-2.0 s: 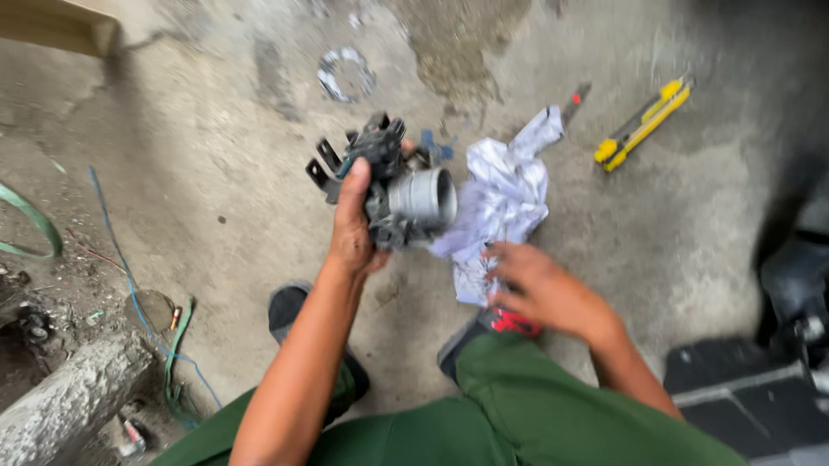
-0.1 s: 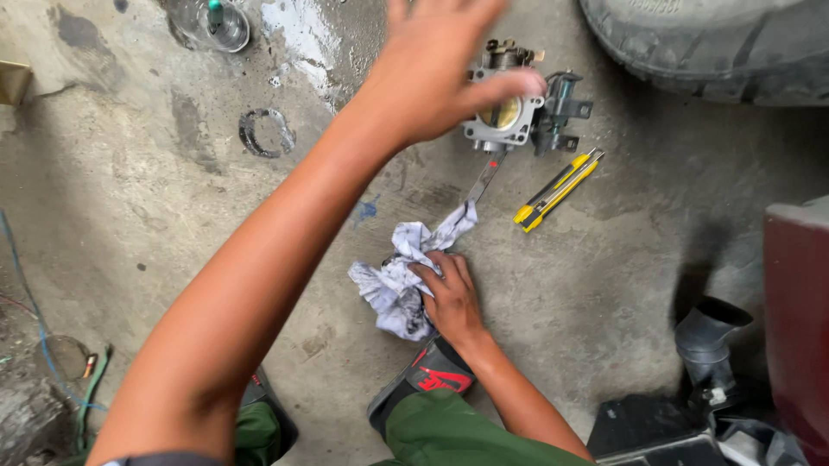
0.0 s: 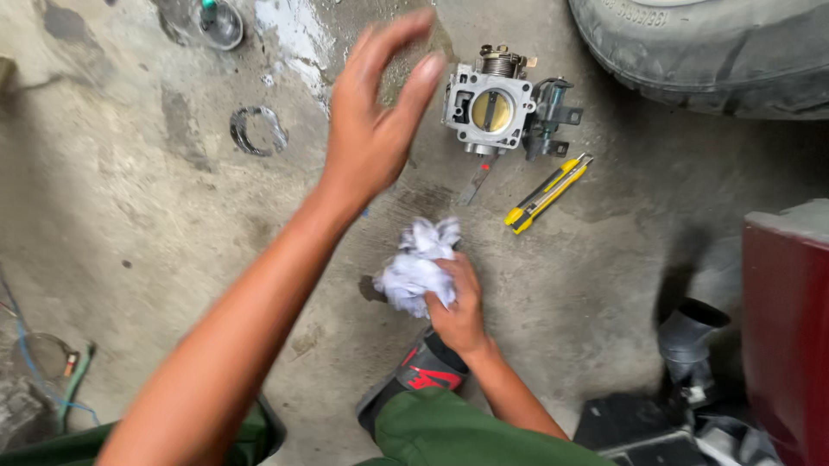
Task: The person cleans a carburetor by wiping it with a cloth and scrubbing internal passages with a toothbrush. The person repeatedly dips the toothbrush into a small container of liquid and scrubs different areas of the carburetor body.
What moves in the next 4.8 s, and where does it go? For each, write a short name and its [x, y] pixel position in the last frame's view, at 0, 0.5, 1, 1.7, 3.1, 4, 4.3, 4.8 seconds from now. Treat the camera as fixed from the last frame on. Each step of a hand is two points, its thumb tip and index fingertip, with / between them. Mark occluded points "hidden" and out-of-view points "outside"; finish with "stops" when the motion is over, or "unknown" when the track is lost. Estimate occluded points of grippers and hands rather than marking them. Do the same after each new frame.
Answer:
large metal carburetor body: [503, 110] [503, 110] [503, 110] [517, 142] [397, 270] [426, 299] [476, 289] [495, 238]
white cloth rag: [418, 269] [416, 266] [359, 197] [374, 109] [435, 225] [413, 190] [383, 206] [300, 179]
left hand: [442, 69]/[431, 22] [448, 234]/[428, 232] [384, 193]/[376, 156] [372, 130]/[369, 84] [433, 218]/[435, 194] [400, 200]/[422, 190] [384, 275]/[424, 202] [310, 191]/[334, 124]
right hand: [423, 284]/[428, 253] [429, 252]/[432, 220] [522, 179]/[525, 67] [502, 188]/[577, 85] [371, 281]/[448, 191] [434, 285]/[489, 267] [406, 295]/[441, 249] [472, 265]/[512, 216]

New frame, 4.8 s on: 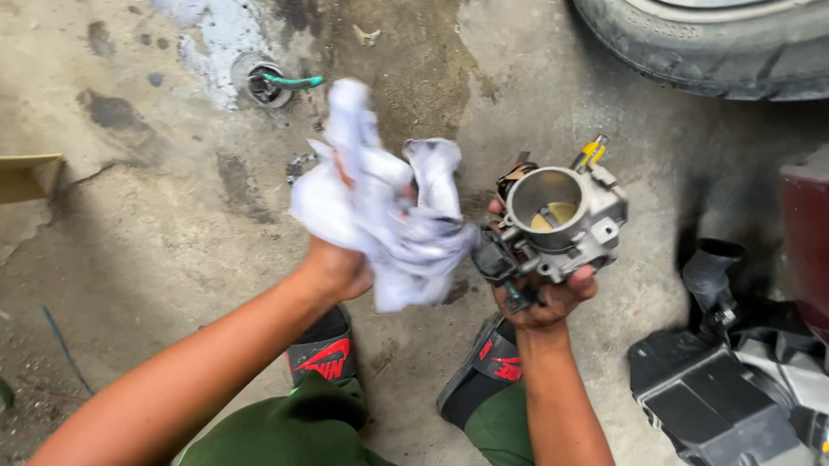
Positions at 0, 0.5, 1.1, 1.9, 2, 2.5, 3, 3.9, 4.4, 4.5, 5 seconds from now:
large metal carburetor body: [554, 227] [532, 265] [515, 287] [472, 244] [467, 248] [498, 239] [504, 226] [530, 277] [581, 294] [596, 286] [594, 262]
white cloth rag: [382, 214] [508, 278] [434, 212] [435, 188] [399, 185] [432, 196] [428, 133] [401, 178] [432, 220] [432, 227] [415, 232]
left hand: [407, 223]/[407, 159] [468, 284]/[518, 207] [395, 164]/[398, 130] [425, 184]/[436, 164] [395, 147]/[417, 149] [469, 255]/[458, 177] [406, 159]/[443, 160] [423, 201]/[420, 197] [439, 285]/[426, 264] [420, 277]/[399, 257] [425, 83]/[412, 77]
right hand: [541, 253]/[554, 203] [503, 293]/[513, 230] [545, 266]/[543, 208] [447, 285]/[457, 251] [450, 302]/[458, 244] [450, 288]/[483, 235] [487, 272]/[504, 238] [560, 289]/[497, 218] [576, 280]/[516, 231] [594, 304]/[535, 223] [631, 299]/[547, 216]

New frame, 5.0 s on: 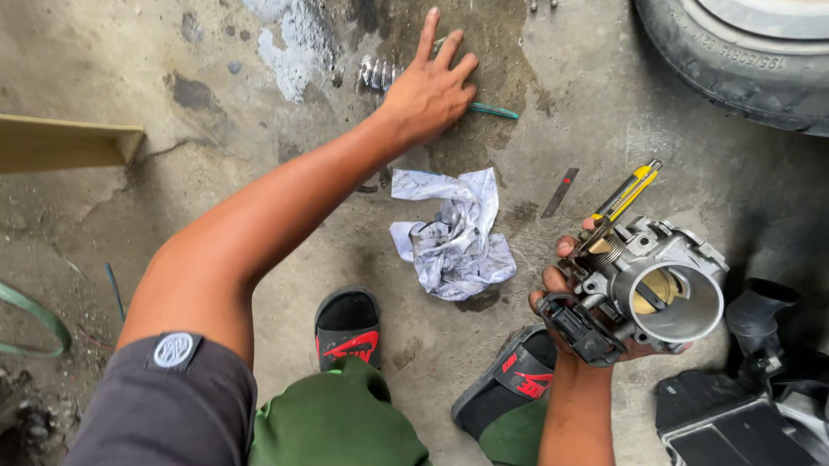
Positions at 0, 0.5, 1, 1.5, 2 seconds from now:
large metal carburetor body: [637, 287] [637, 282] [617, 275] stops
green toothbrush: [482, 109] [450, 59] [309, 13] [281, 3] outside
small clear plastic container: [381, 75] [373, 68] [364, 60] [361, 58] [361, 68]
left hand: [483, 92]/[470, 85] [426, 85]/[423, 49] [360, 28]/outside [345, 34]/outside [416, 73]/outside
right hand: [672, 330]/[592, 236] [684, 337]/[593, 235] [676, 331]/[576, 227] stops

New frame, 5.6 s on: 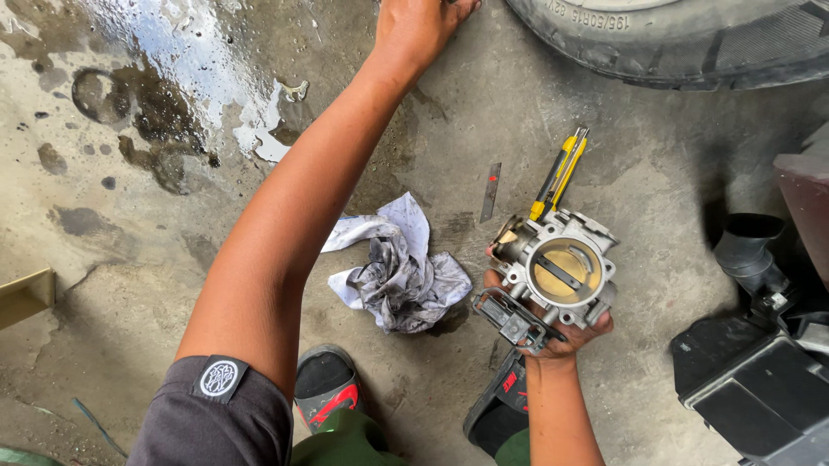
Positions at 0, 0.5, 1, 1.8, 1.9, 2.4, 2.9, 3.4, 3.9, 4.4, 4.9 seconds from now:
large metal carburetor body: [551, 276] [458, 219] [434, 250] [519, 273] [520, 279] [485, 321] [450, 371] [466, 406] [432, 363] [424, 300] [407, 308]
white cloth rag: [395, 268] [395, 268] [395, 268] [387, 255] [401, 284] [337, 251] [383, 275] [306, 331] [404, 279] [243, 298] [312, 351]
right hand: [605, 297]/[555, 243] [452, 188]/[407, 166] [448, 218]/[410, 203] [513, 218]/[466, 204] [513, 229]/[468, 211] [502, 272]/[442, 243] [467, 338]/[417, 278] [462, 395]/[448, 295] [467, 343]/[421, 262] [448, 347]/[445, 255] [395, 371]/[433, 253]

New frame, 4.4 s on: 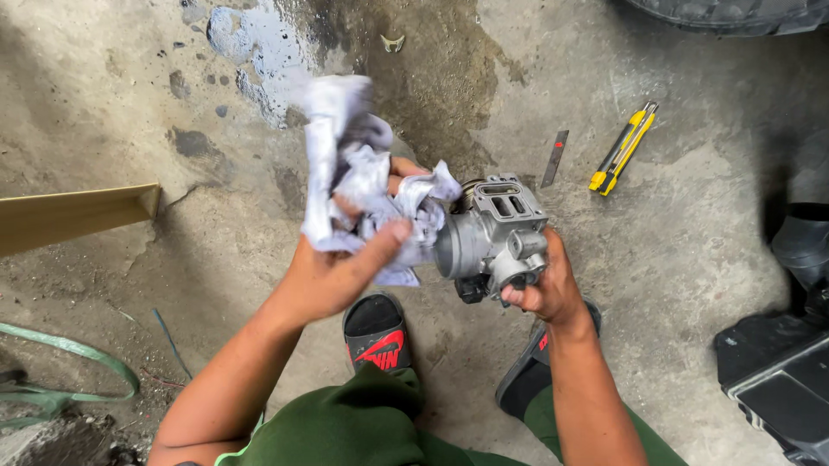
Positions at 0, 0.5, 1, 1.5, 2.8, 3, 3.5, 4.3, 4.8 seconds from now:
large metal carburetor body: [492, 239] [495, 221] [465, 235] [473, 233] [663, 191] [661, 191] stops
white cloth rag: [367, 181] [408, 246] [404, 217] [393, 181] [424, 297] stops
small metal valve housing: outside outside outside outside outside outside outside outside [410, 109]
left hand: [377, 230]/[404, 202] [487, 294]/[504, 239] [415, 213]/[438, 194] [415, 218]/[421, 207] [393, 256]/[393, 212] [390, 256]/[392, 210] [385, 241]/[381, 199] [344, 175]/[346, 167] [349, 107]/[422, 72]
right hand: [506, 291]/[506, 213] [466, 291]/[508, 193] [448, 288]/[482, 209] [474, 276]/[495, 216] [625, 215]/[709, 177] [622, 216]/[706, 177] [563, 162]/[607, 122] outside [409, 148]/[446, 33]

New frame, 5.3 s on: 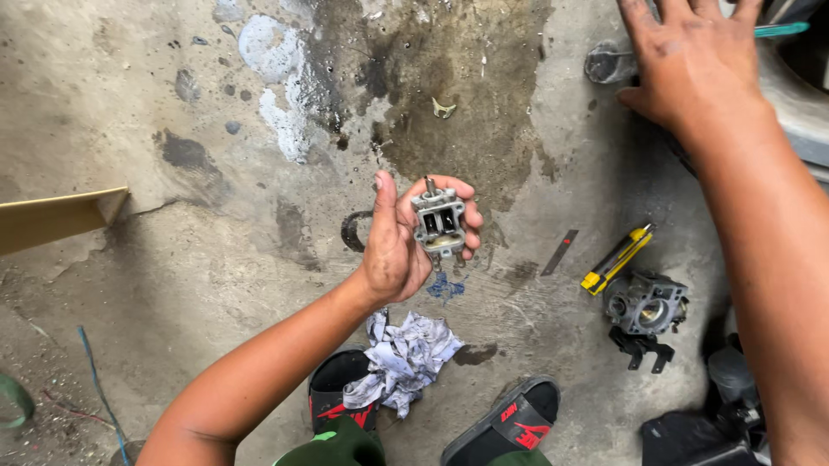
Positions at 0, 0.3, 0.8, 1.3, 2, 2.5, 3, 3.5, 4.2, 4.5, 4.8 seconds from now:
green toothbrush: [771, 31] [750, 30] [639, 261] [513, 394] [540, 424] [495, 385] [484, 341] [494, 354] [495, 412] [435, 375] [412, 372]
small clear plastic container: [613, 63] [614, 63] [520, 182] [490, 329] [458, 294] [470, 272] [456, 250] [458, 264] stops
small metal valve housing: [439, 220] [449, 230] [438, 240] [431, 299] [406, 283] [427, 250] [445, 232] [427, 233] [414, 265] [414, 264] [394, 249]
left hand: [376, 172]/[465, 190] [388, 175]/[475, 195] [452, 224]/[466, 205] [453, 312]/[469, 275] [428, 291]/[440, 255] [464, 274]/[470, 231] [472, 264]/[486, 214] [471, 263]/[462, 198] [393, 229]/[432, 244] [381, 235]/[420, 241] [358, 229]/[390, 223]
right hand: [627, 97]/outside [629, 83]/[637, 25] [534, 215]/[535, 151] [512, 367]/[509, 267] [559, 341]/[553, 323] [508, 279]/[510, 259] [498, 265]/[492, 254] [514, 279]/[506, 265] [541, 322]/[534, 296] [469, 326]/[462, 310] [435, 320]/[433, 306]

